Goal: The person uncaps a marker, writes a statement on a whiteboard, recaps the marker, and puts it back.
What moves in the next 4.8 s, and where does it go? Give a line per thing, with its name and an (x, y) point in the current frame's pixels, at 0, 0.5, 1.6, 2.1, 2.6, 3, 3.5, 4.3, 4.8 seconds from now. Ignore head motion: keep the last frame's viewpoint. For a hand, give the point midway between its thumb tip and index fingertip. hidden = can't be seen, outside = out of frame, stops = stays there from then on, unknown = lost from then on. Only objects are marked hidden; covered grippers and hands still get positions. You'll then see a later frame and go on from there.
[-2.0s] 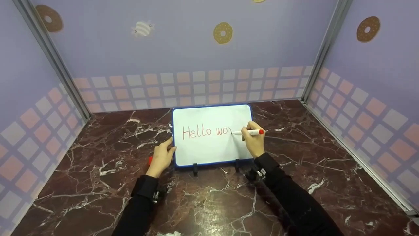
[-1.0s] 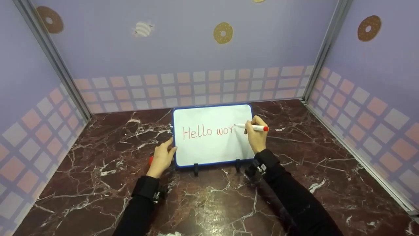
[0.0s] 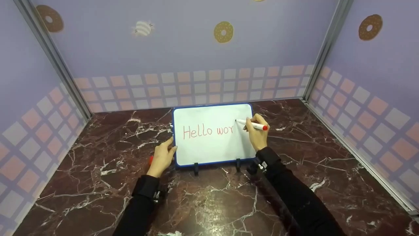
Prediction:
white marker with red end: (253, 125) (254, 128) (260, 127) (259, 129) (261, 126) (260, 123) (261, 127) (265, 126) (264, 124)
right hand: (246, 119) (248, 124) (256, 123) (254, 125) (255, 121) (253, 118) (255, 122) (260, 121) (258, 119)

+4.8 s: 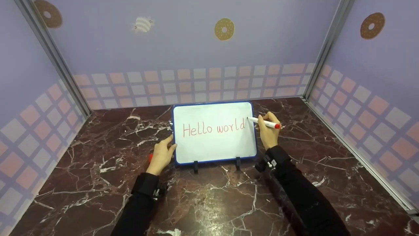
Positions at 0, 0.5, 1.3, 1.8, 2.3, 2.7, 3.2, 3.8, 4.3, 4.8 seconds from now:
white marker with red end: (264, 123) (265, 125) (266, 126) (268, 126) (277, 125) (278, 125) (277, 124) (256, 129) (237, 139) (238, 140)
red marker cap: (151, 157) (151, 157) (151, 157) (151, 157) (151, 156) (152, 156) (150, 149) (189, 137) (206, 143) (213, 145)
left hand: (173, 136) (173, 137) (173, 136) (173, 137) (161, 133) (150, 152) (147, 147) (188, 134) (205, 141) (212, 142)
right hand: (259, 117) (260, 121) (261, 122) (263, 121) (273, 119) (273, 118) (273, 117) (251, 123) (234, 133) (230, 135)

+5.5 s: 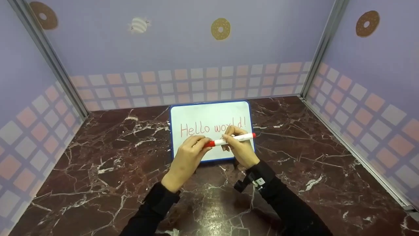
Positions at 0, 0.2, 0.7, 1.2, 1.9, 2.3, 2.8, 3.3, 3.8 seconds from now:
white marker with red end: (234, 139) (231, 135) (223, 133) (222, 136) (222, 138) (239, 127) (264, 116) (271, 133) (270, 144)
red marker cap: (209, 144) (205, 140) (200, 138) (203, 139) (203, 140) (218, 123) (254, 103) (263, 124) (265, 133)
left hand: (208, 141) (205, 138) (200, 135) (201, 136) (202, 136) (195, 125) (168, 120) (160, 124) unknown
right hand: (222, 135) (224, 126) (220, 129) (212, 135) (212, 136) (229, 124) (260, 110) (267, 126) (267, 131)

